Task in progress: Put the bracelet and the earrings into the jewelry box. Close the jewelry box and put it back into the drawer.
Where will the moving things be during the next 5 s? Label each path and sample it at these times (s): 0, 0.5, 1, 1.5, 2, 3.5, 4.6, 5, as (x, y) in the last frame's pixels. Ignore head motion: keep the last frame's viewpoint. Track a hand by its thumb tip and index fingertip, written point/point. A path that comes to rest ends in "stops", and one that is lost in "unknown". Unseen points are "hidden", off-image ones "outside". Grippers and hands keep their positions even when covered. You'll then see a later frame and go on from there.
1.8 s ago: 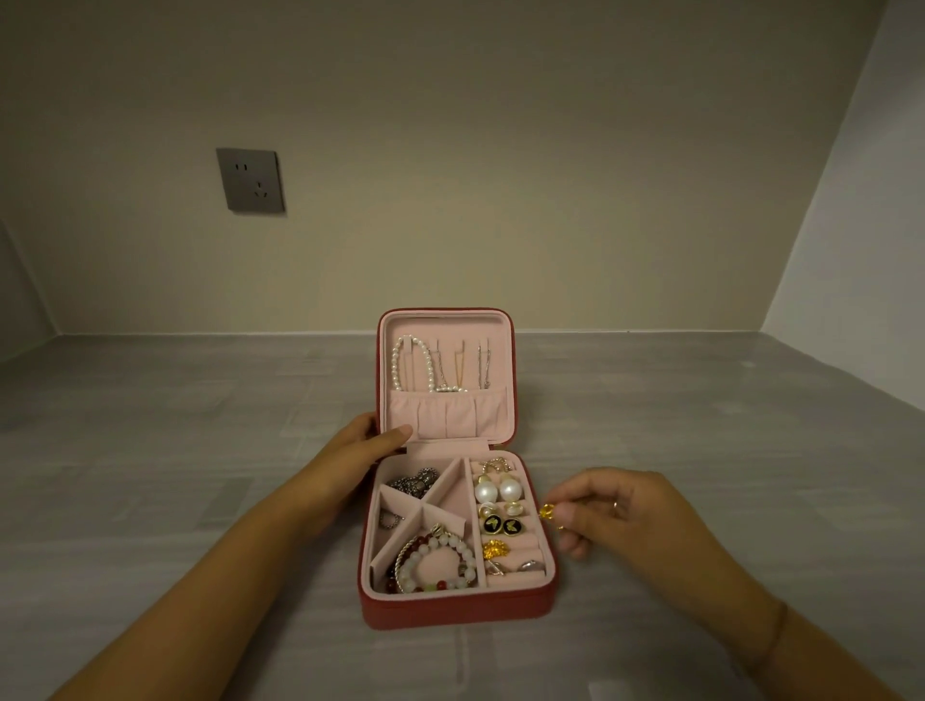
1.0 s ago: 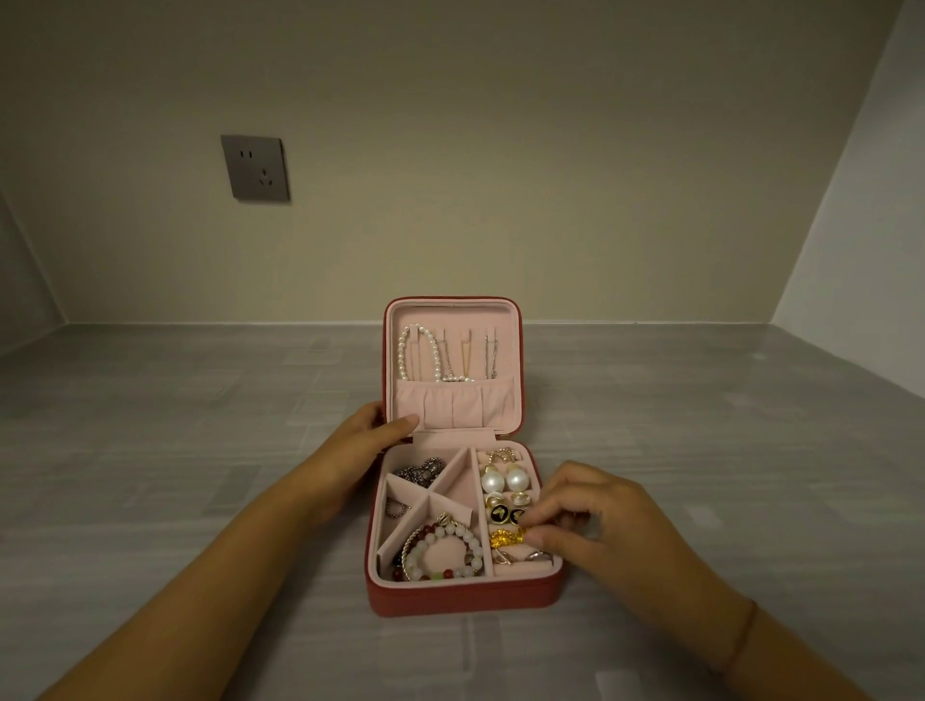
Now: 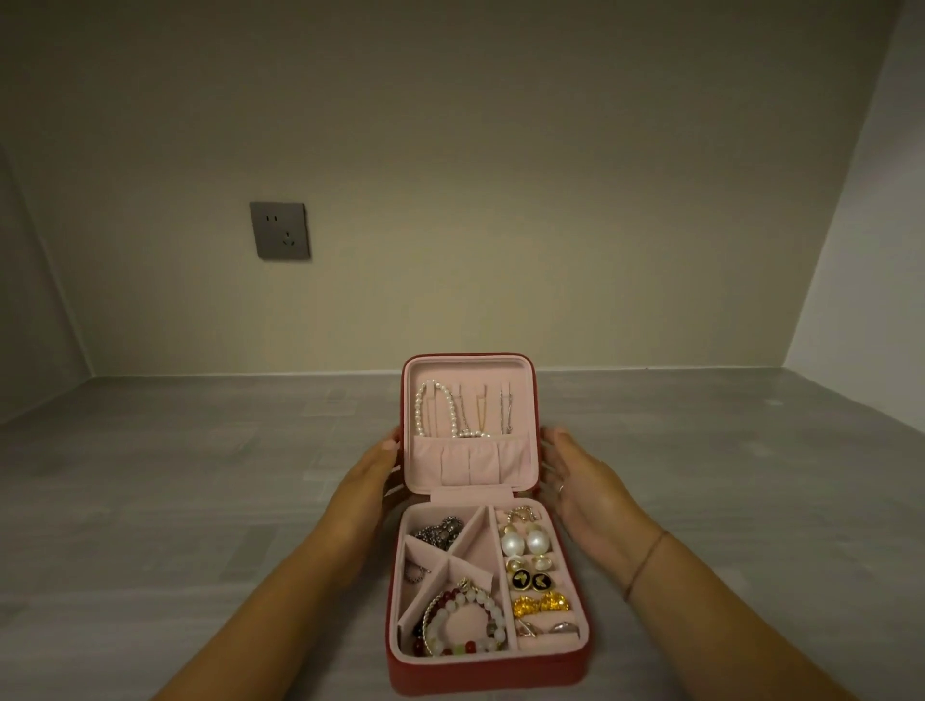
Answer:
red jewelry box: (478, 528) (491, 565) (487, 578) (486, 584) (482, 576) (491, 589) (473, 602) (472, 596)
left hand: (393, 434)/(418, 426) (398, 447)/(453, 480) (381, 531)/(419, 493) (432, 498)/(446, 494) (438, 497)/(448, 488) (434, 494)/(441, 500) (395, 675)/(393, 682) (361, 632)/(363, 640)
right hand: (547, 428)/(520, 432) (585, 444)/(527, 458) (532, 554)/(542, 485) (557, 504)/(532, 463) (548, 503)/(526, 496) outside (485, 611)/(472, 567) (483, 615)/(473, 571)

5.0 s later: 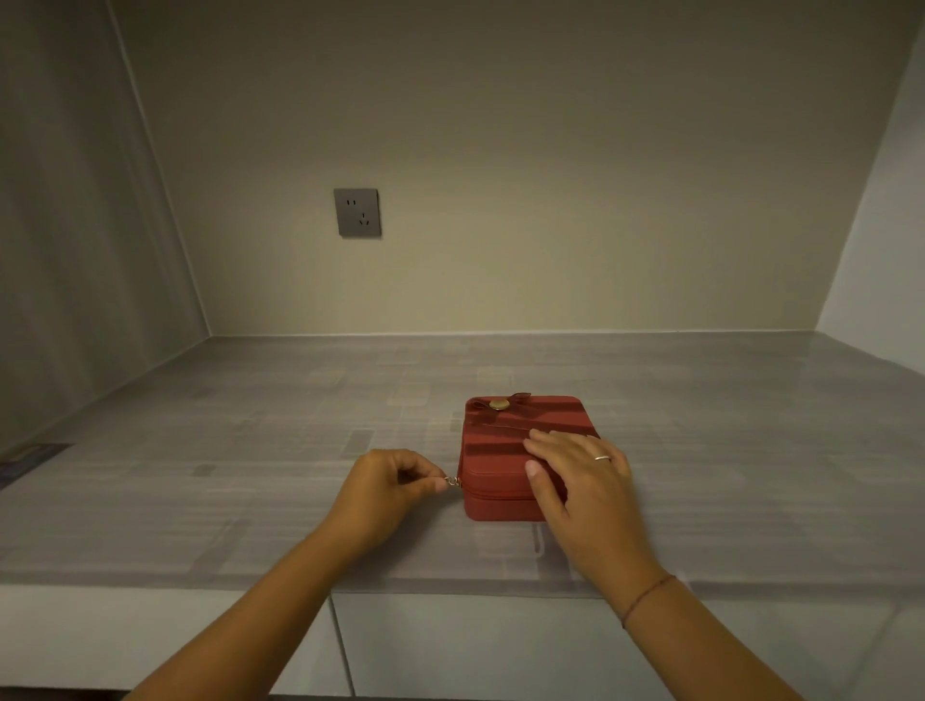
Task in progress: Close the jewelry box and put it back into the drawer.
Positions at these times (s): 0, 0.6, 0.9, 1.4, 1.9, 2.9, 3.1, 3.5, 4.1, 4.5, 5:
red jewelry box: (523, 455) (524, 459) (525, 455) (531, 453) (531, 453) (531, 453) (531, 453) (531, 453) (531, 453) (531, 456) (536, 478)
white drawer: (585, 648) (585, 648) (585, 648) (585, 648) (585, 648) outside outside outside stops
left hand: (445, 481)/(449, 482) (465, 415)/(469, 416) (475, 414)/(481, 415) (442, 446)/(439, 428) (485, 697)/outside outside outside outside (426, 568)/(478, 598) (469, 427)/(475, 449) (515, 466)/(506, 454)
right hand: (531, 459)/(523, 442) (533, 455)/(518, 444) (534, 447)/(518, 438) (542, 531)/(532, 493) outside outside outside outside (609, 586)/(584, 576) (576, 425)/(597, 420) (573, 455)/(571, 442)

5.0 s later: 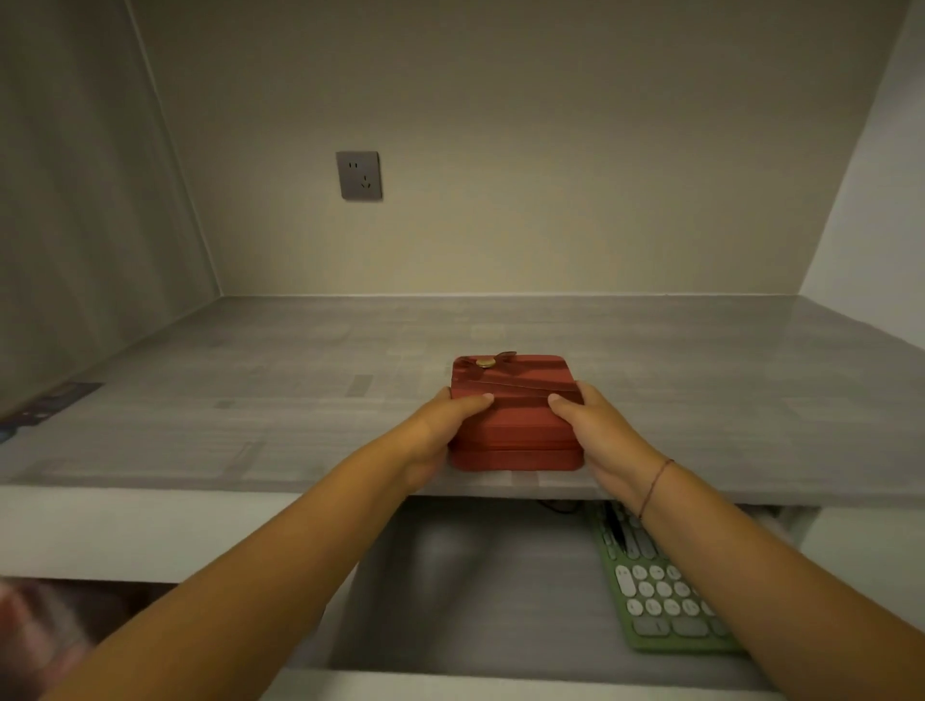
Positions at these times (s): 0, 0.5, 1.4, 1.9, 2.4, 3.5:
red jewelry box: (516, 412) (521, 515) (514, 594) (491, 616) (493, 621) hidden
white drawer: (556, 679) (556, 679) (556, 679) (556, 679) (556, 679) (569, 571)
left hand: (494, 396)/(489, 390) (472, 516)/(480, 473) (460, 622)/(467, 564) (451, 624)/(469, 601) (489, 612)/(474, 564) (484, 541)/(473, 468)
right hand: (546, 389)/(547, 381) (565, 520)/(578, 462) (565, 621)/(565, 543) (543, 616)/(517, 592) (513, 612)/(508, 574) (593, 553)/(629, 468)

